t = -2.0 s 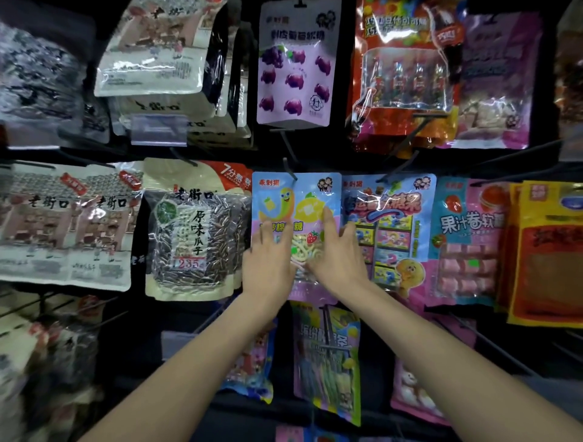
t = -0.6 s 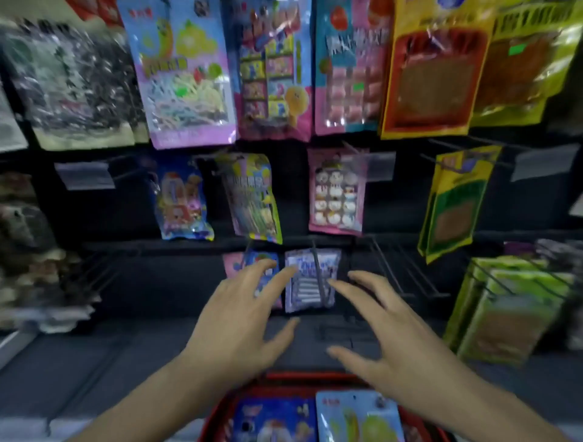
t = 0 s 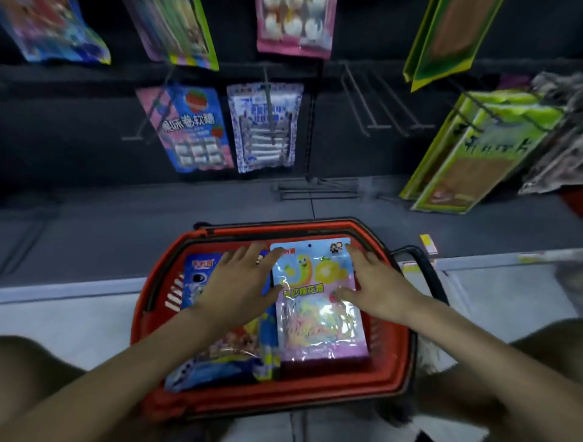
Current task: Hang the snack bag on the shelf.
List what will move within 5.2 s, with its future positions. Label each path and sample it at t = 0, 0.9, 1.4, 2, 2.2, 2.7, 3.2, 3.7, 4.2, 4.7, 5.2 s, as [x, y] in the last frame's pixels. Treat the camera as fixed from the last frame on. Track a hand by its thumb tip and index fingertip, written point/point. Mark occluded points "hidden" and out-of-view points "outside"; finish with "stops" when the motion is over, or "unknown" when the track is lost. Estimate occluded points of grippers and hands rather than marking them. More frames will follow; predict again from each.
light blue and pink marshmallow bag: [317, 299] [316, 296] [316, 231] [247, 163] [192, 82] hidden hidden hidden hidden hidden outside
left hand: [279, 290]/[275, 253] [281, 293]/[276, 276] [291, 251]/[286, 238] [232, 201]/[231, 188] [192, 145]/[192, 131] unknown
right hand: [334, 290]/[345, 244] [325, 299]/[327, 289] [340, 243]/[339, 230] [297, 213]/[322, 142] [263, 158]/[307, 39] unknown

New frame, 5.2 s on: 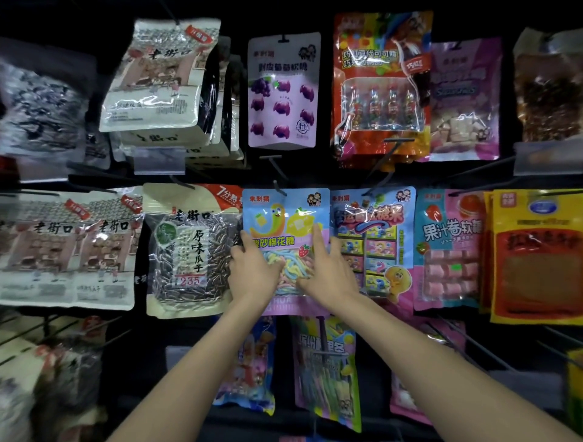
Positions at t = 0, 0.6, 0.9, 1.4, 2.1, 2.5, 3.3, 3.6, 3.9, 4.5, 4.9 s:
left hand: [285, 260]/[242, 228] [288, 289]/[275, 233] [291, 292]/[273, 237] [328, 371]/[307, 306] outside outside outside outside outside outside outside
right hand: [299, 281]/[316, 220] [299, 288]/[315, 225] [308, 288]/[316, 234] [336, 370]/[346, 292] outside outside outside outside outside outside outside

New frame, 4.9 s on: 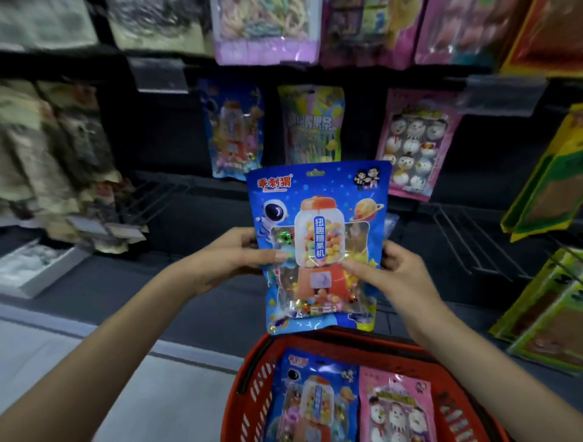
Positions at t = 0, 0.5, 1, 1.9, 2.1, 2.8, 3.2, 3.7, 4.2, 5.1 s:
dark blue candy machine bag: [321, 248] [231, 204] [208, 182] [185, 156] [186, 159] [223, 148] [233, 140] [236, 135] [236, 135] [235, 152]
clear plastic price tag holder: [159, 75] [159, 75] [159, 75] [154, 45] [154, 48] [161, 76] stops
left hand: [283, 259]/[289, 247] [190, 195]/[194, 196] [140, 106]/[123, 82] [132, 111]/[122, 39] [132, 115]/[121, 44] [201, 152]/[186, 137] [218, 148]/[198, 130] [223, 142]/[216, 130] [226, 141]/[211, 131] [236, 183]/[221, 149]
right hand: [346, 266]/[352, 247] [246, 207]/[254, 192] [221, 183]/[229, 168] [198, 149]/[222, 138] [203, 153]/[222, 144] [238, 142]/[242, 145] [247, 135]/[249, 146] [252, 132]/[266, 136] [247, 137]/[269, 136] [257, 168]/[269, 143]

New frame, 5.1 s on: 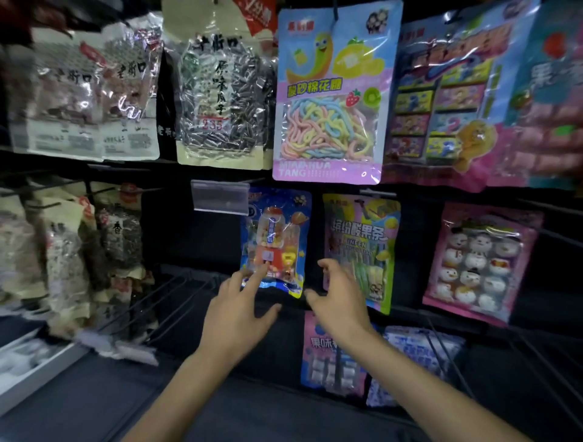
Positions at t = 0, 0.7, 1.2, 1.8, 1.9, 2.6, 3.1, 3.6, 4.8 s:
dark blue candy machine bag: hidden outside outside outside outside outside outside outside [238, 288]
clear plastic price tag holder: [220, 198] [220, 198] [220, 198] [220, 198] [220, 198] [220, 198] [220, 198] [220, 198] [217, 175]
left hand: [279, 303]/[265, 261] outside outside outside outside outside outside [316, 418]/[311, 388] [186, 179]/[183, 156]
right hand: [306, 287]/[319, 257] outside outside outside outside outside outside outside [261, 291]/[266, 272]

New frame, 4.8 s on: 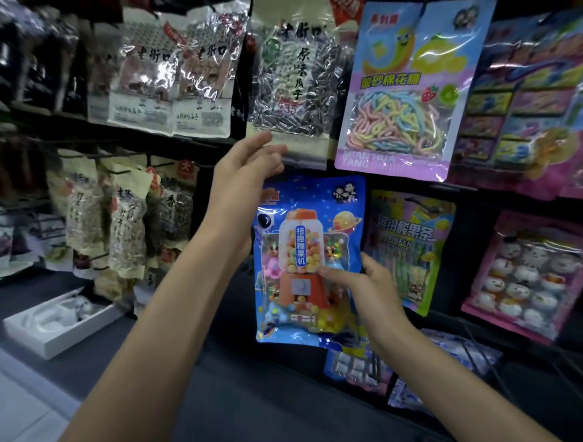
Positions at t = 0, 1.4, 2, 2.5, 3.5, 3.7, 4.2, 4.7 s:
dark blue candy machine bag: [308, 262] [315, 242] [320, 231] [317, 232] stops
clear plastic price tag holder: [299, 155] [296, 177] stops
left hand: [274, 155]/[271, 134] [287, 241]/[284, 217] [304, 239]/[290, 219] [305, 243]/[285, 218] [363, 305]/[347, 254] [427, 374]/[406, 300] outside outside
right hand: [323, 268]/[328, 252] [318, 244]/[324, 241] [326, 233]/[338, 237] [321, 238]/[341, 235] [375, 308]/[394, 264] [434, 374]/[453, 295] outside outside

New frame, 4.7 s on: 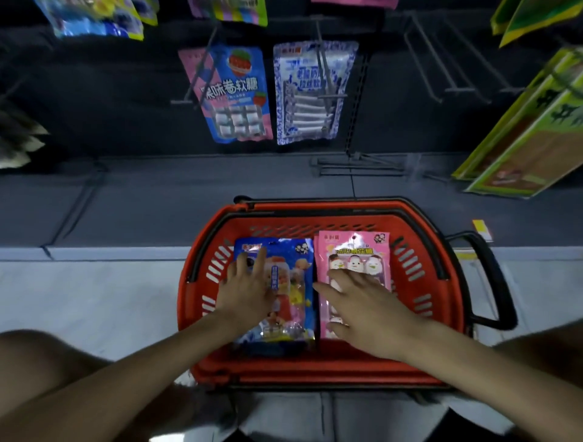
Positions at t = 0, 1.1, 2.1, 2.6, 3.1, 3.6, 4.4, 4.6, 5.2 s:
dark blue candy machine bag: [276, 290] [281, 281] [260, 139] [188, 84] outside outside outside outside outside
left hand: [274, 290]/[261, 247] [283, 261]/[278, 251] [211, 135]/[212, 133] [71, 74]/[81, 56] outside unknown
right hand: [329, 321]/[316, 278] [340, 290]/[331, 259] [293, 175]/[298, 162] [216, 72]/[228, 51] outside outside outside outside outside

